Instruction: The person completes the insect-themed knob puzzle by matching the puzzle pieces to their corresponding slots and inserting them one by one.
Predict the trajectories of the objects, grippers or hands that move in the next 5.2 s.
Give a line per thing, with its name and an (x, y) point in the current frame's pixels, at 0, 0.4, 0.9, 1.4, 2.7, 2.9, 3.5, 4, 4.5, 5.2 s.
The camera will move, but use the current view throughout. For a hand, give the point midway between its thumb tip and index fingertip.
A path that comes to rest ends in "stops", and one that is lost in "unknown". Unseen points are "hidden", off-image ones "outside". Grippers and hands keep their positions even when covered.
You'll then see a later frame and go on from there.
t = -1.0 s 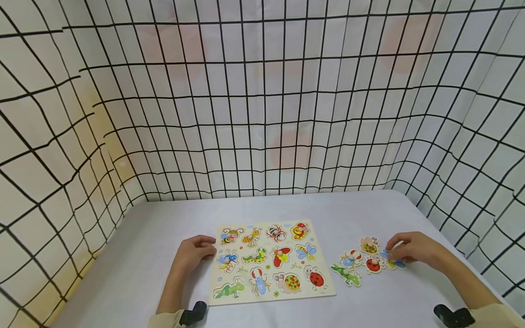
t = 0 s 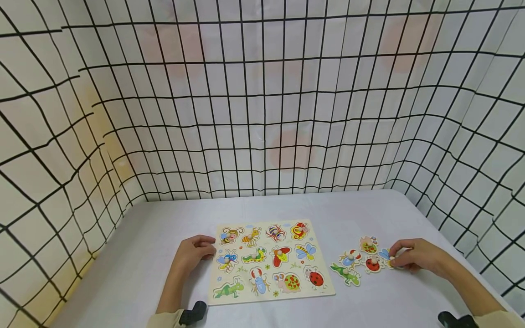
blue butterfly puzzle piece: (390, 259) (390, 259) (390, 258) (391, 255) (353, 248) (345, 248) (326, 247) (316, 249) (309, 251) (305, 252)
right hand: (394, 258) (392, 258) (392, 258) (393, 253) (356, 244) (348, 244) (329, 246) (322, 248) (315, 249) (310, 251)

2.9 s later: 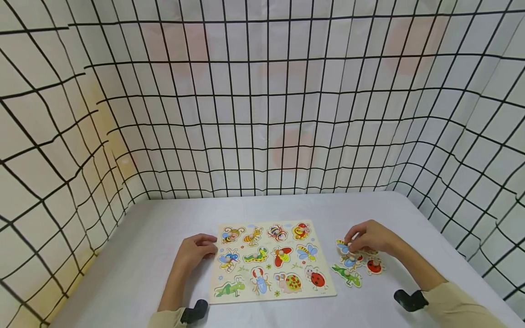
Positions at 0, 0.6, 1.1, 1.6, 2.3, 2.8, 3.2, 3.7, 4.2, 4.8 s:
blue butterfly puzzle piece: (347, 249) (328, 248) (318, 249) (310, 251) stops
right hand: (350, 246) (331, 247) (323, 249) (316, 250) (311, 252) (310, 252) (311, 252) (310, 252) (316, 253) (330, 259)

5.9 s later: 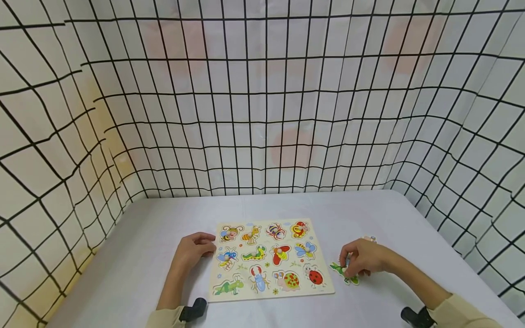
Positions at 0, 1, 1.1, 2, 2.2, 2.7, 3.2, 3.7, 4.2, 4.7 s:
green grasshopper puzzle piece: (345, 272) (345, 273) (345, 273) (341, 269) (337, 266) (328, 261) (312, 258) (297, 259) (281, 264) (265, 270)
right hand: (346, 271) (346, 271) (346, 271) (342, 266) (338, 264) (329, 259) (313, 256) (298, 257) (283, 262) (268, 269)

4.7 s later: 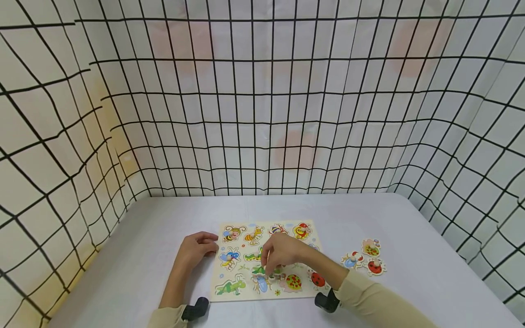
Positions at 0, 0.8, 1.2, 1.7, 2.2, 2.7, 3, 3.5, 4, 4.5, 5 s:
green grasshopper puzzle piece: (267, 271) (246, 280) (239, 282) (233, 285) stops
right hand: (270, 270) (250, 277) (244, 280) (238, 282) (233, 285) (234, 285) (234, 285) (234, 285) (236, 283) (244, 278) (254, 273)

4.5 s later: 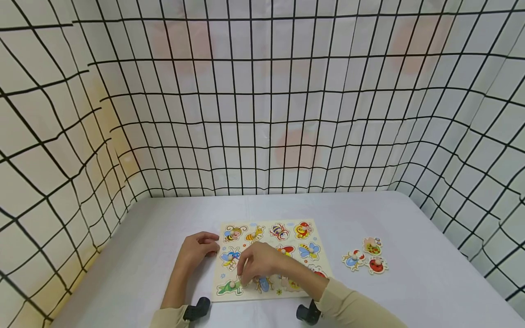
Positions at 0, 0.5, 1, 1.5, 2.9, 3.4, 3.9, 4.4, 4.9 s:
right hand: (245, 278) (256, 273) (268, 267) (283, 262) (326, 253) (342, 249) (353, 249) (355, 254) (356, 257)

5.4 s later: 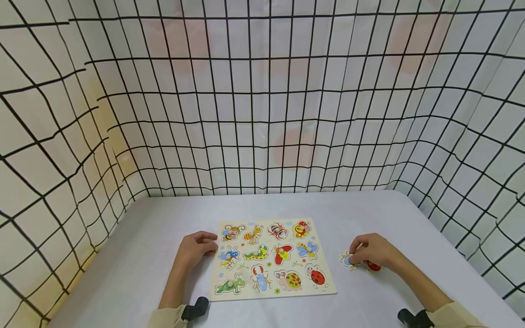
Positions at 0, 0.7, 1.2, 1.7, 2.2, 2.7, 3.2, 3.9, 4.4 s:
blue stag beetle puzzle piece: (351, 260) (351, 259) (351, 260) (349, 258) (345, 256) (338, 253) (325, 252) (301, 256) (286, 260)
right hand: (353, 256) (353, 256) (353, 256) (349, 254) (345, 252) (338, 248) (324, 246) (300, 253) (285, 259)

